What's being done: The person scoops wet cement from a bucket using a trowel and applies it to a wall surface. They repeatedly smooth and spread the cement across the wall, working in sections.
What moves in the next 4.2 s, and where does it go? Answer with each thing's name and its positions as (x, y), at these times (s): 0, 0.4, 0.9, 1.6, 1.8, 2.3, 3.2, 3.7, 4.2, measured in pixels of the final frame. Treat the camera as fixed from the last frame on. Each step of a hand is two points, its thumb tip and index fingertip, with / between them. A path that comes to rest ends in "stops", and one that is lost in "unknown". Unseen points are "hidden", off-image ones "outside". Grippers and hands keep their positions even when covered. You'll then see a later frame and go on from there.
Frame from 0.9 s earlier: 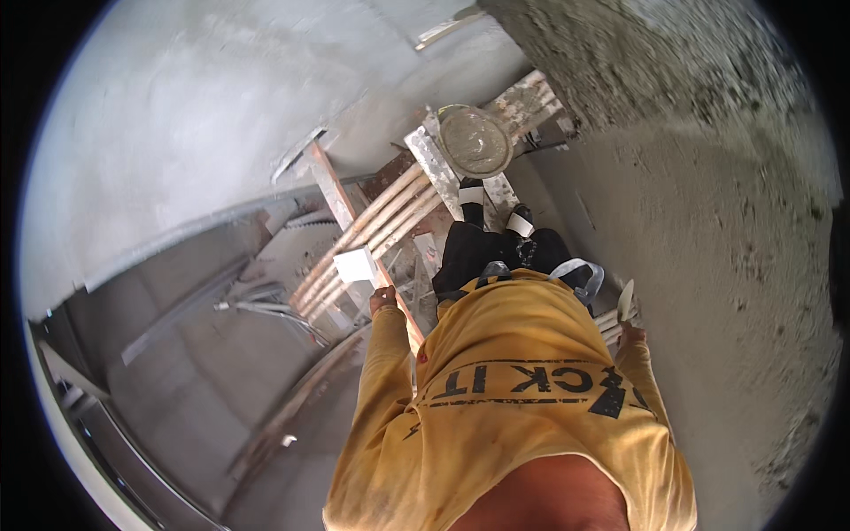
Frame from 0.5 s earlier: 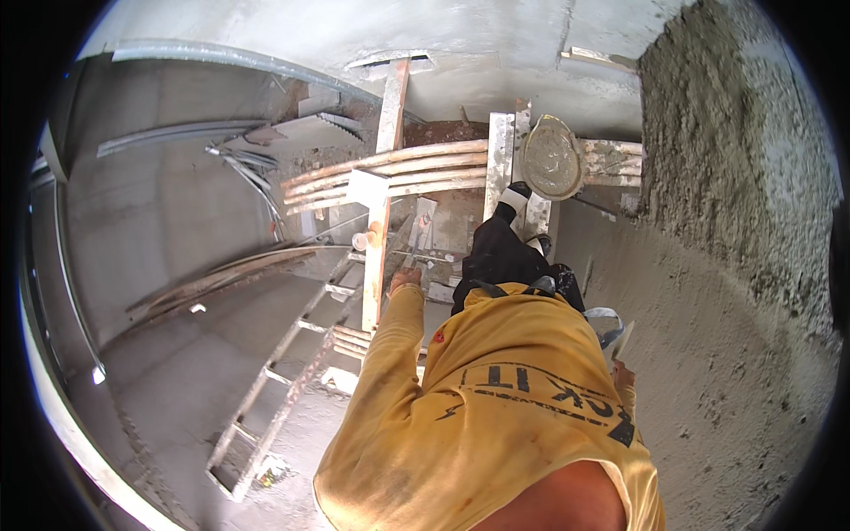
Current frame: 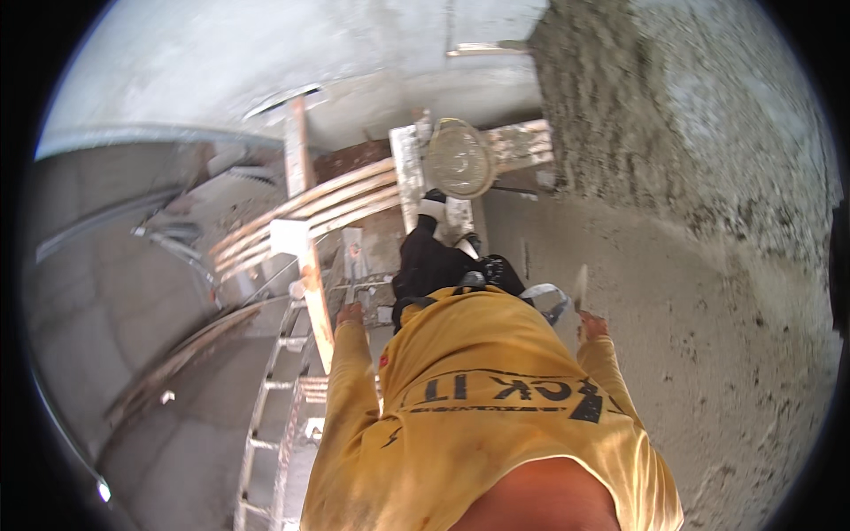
pointed metal trowel with wooden handle: (582, 291) (574, 309) (567, 314) (557, 326) (537, 329) (530, 339) (547, 234) (483, 168) (459, 175)
left hand: (359, 300)/(357, 299) (356, 249)/(352, 248) (359, 255)/(352, 256) (348, 248)/(343, 248) (332, 240)/(328, 239) (351, 221)/(342, 221) (380, 226)/(370, 225) (440, 173)/(431, 175) (442, 175)/(440, 183)
right hand: (584, 315)/(583, 319) (572, 330)/(570, 335) (562, 335)/(562, 340) (548, 343)/(549, 348) (527, 344)/(529, 351) (519, 349)/(516, 356) (547, 273)/(559, 268) (490, 188)/(495, 183) (455, 183)/(456, 186)

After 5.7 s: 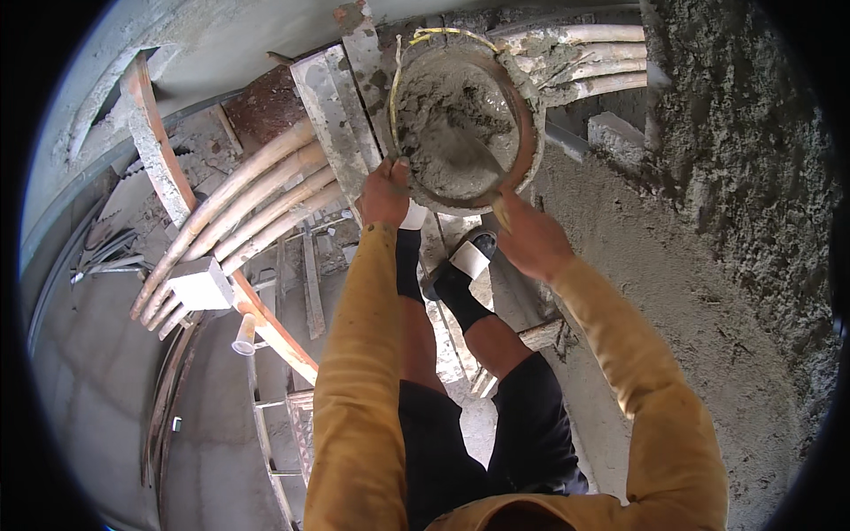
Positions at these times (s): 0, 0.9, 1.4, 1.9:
left hand: (403, 159)/(399, 166) (404, 154)/(396, 161) (341, 260)/(312, 245) (322, 371)/(304, 361)
right hand: (503, 227)/(506, 195) (496, 177)/(503, 169) (517, 230)/(531, 209) unknown

